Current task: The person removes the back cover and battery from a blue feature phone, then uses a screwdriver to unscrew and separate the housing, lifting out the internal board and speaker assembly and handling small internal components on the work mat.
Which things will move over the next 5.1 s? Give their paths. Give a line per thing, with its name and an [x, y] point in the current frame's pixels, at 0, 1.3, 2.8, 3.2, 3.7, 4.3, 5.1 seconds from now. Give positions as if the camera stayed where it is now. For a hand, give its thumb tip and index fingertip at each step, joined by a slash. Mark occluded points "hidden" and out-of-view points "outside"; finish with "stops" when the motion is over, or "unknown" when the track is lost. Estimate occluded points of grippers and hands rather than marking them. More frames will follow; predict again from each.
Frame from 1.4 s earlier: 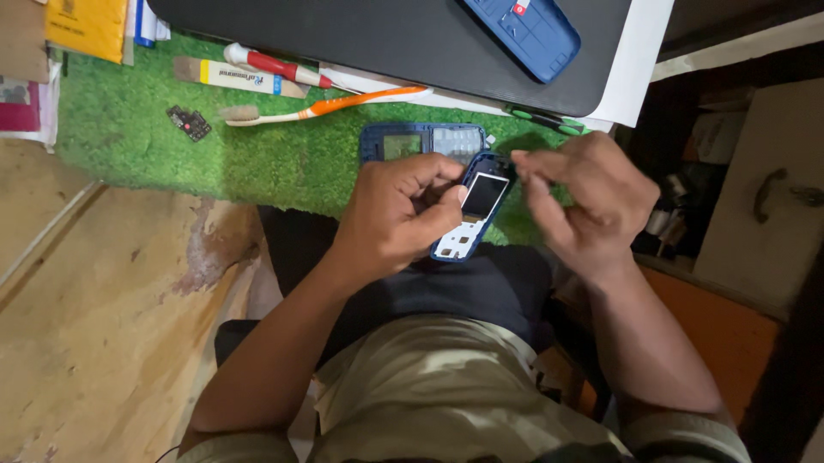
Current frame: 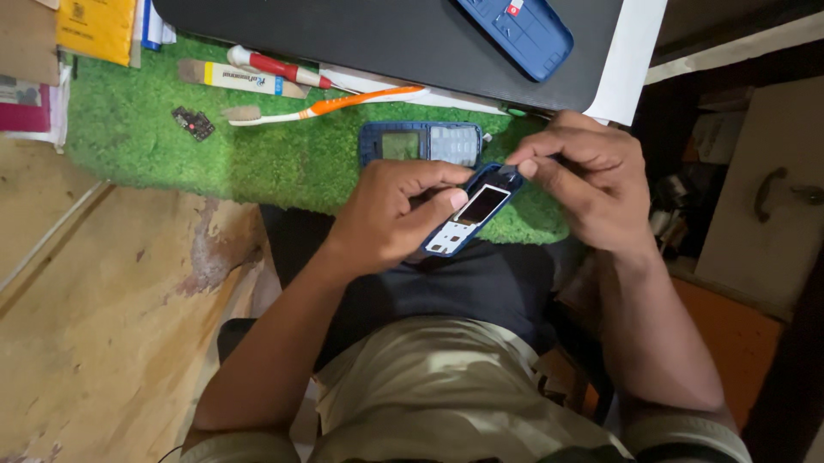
blue phone inner housing frame: [472, 210] [456, 146] [477, 140] [473, 145] [461, 147] [467, 148] [458, 145]
phone circuit board with screen: [472, 213] [463, 147] [479, 144] [476, 148] [462, 151] [468, 152] [459, 149]
left hand: [461, 196]/[479, 182] [439, 165]/[432, 129] [456, 196]/[466, 168] [453, 191]/[463, 167] [462, 196]/[458, 159] [464, 189]/[459, 169] [461, 189]/[450, 164]
right hand: [527, 167]/[517, 159] [462, 201]/[484, 146] [513, 187]/[497, 186] [517, 183]/[497, 186] [494, 193]/[485, 185] [494, 193]/[490, 191] [504, 192]/[491, 174]

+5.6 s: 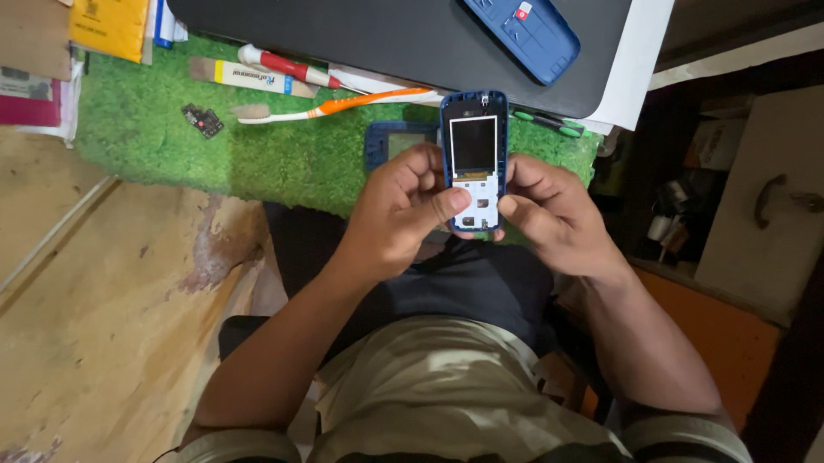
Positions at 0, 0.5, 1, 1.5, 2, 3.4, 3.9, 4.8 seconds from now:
blue phone inner housing frame: [475, 161] [476, 162] [456, 145] [456, 138] [460, 138] [452, 130] [447, 132] [443, 132]
phone circuit board with screen: [475, 163] [476, 163] [475, 156] [484, 157] [556, 115] [591, 139] [531, 217] [512, 217]
left hand: [463, 194]/[469, 172] [463, 191]/[474, 176] [472, 198]/[466, 161] [464, 188]/[464, 165] [451, 170]/[459, 158] [444, 169]/[447, 153] [440, 168]/[444, 151] [436, 167]/[441, 151]
right hand: [502, 200]/[478, 196] [502, 198]/[475, 189] [503, 177]/[503, 163] [510, 182]/[508, 170] [565, 148]/[563, 148] [568, 165]/[588, 157] [549, 203]/[565, 192] [536, 190]/[550, 220]

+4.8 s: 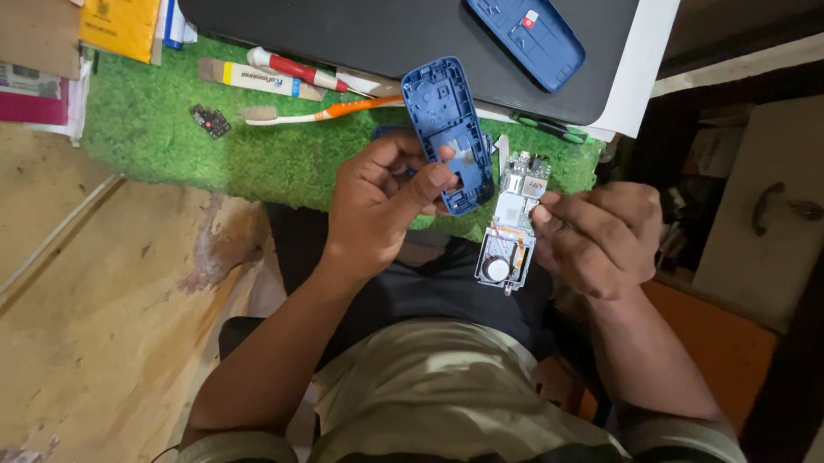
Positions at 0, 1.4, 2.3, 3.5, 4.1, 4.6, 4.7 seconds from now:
blue phone inner housing frame: [447, 136] [444, 131] [389, 119] [406, 135] [405, 133] [404, 129] [420, 138]
phone circuit board with screen: [514, 221] [536, 200] [523, 186] [522, 189] [511, 179] [500, 181] [497, 183]
left hand: [440, 171]/[444, 154] [437, 170]/[440, 152] [413, 167]/[390, 123] [438, 177]/[351, 98] [435, 176]/[346, 96] [422, 160]/[358, 62] [435, 168]/[382, 69]
right hand: [538, 195]/[551, 224] [559, 181]/[572, 205] [546, 173]/[556, 184] [545, 171]/[555, 192] [538, 168]/[550, 184] [530, 190]/[531, 187] [529, 197]/[528, 190]

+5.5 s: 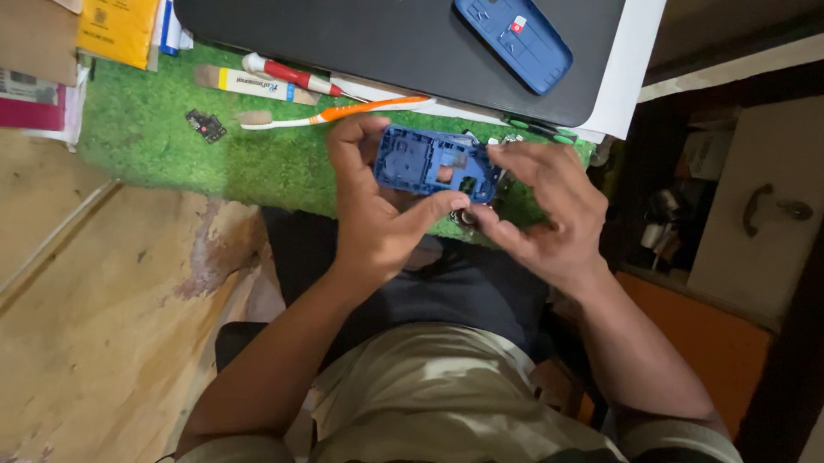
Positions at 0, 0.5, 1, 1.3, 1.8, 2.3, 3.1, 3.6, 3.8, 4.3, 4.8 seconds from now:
blue phone inner housing frame: [438, 165] [448, 167] [400, 141] [394, 142] [371, 129] [297, 118] [410, 175] [422, 191] [422, 202] [424, 209] [426, 211]
phone circuit board with screen: [487, 193] [487, 193] [488, 188] [486, 190] [487, 198] [446, 159] [445, 136] stops
small metal pry tool: [496, 152] [496, 152] [496, 152] [496, 152] [496, 152] [496, 152] [496, 152] [523, 179] [501, 178] [485, 185] [487, 182]
left hand: [460, 199]/[388, 131] [448, 219]/[406, 103] [432, 186]/[402, 117] [426, 185]/[399, 117] [405, 165]/[376, 107] [312, 138]/[306, 82] [441, 221]/[411, 145] [456, 235]/[422, 167] [461, 234]/[427, 170] [465, 239]/[430, 176] [467, 241]/[432, 187]
right hand: [472, 206]/[498, 150] [484, 211]/[553, 154] [508, 173]/[514, 147] [487, 175]/[506, 128] [503, 216]/[510, 161] [463, 200]/[503, 147] [505, 175]/[524, 165] [525, 181]/[540, 175] [509, 184]/[521, 182] [490, 199]/[493, 190] [489, 197]/[496, 194]

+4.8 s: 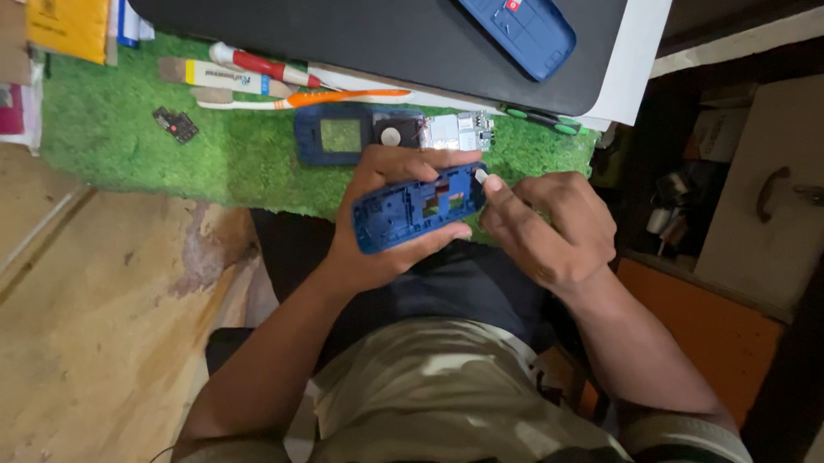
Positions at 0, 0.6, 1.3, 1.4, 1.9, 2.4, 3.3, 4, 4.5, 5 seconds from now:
blue phone inner housing frame: [420, 207] [421, 207] [415, 201] [416, 202] [419, 205] [406, 142] [417, 160] [422, 165] stops
left hand: [464, 237]/[425, 181] [464, 236]/[429, 175] [458, 235]/[419, 168] [459, 235]/[420, 167] [462, 237]/[424, 170] [417, 211]/[444, 139] [453, 233]/[450, 164] [459, 236]/[458, 171] [457, 236]/[458, 161] [460, 236]/[460, 163]
right hand: [487, 189]/[493, 187] [484, 195]/[493, 187] [481, 197]/[491, 180] [482, 196]/[490, 179] [483, 198]/[493, 184] [495, 189]/[494, 170] [492, 189]/[493, 174] stops

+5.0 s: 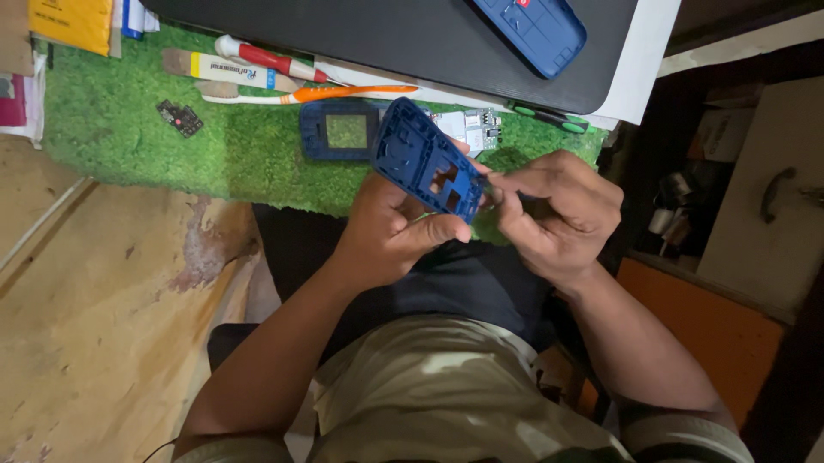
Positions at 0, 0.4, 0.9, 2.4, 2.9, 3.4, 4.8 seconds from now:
small metal pry tool: [491, 186] [491, 187] [494, 186] [510, 191] [510, 191] [512, 196] [514, 199]

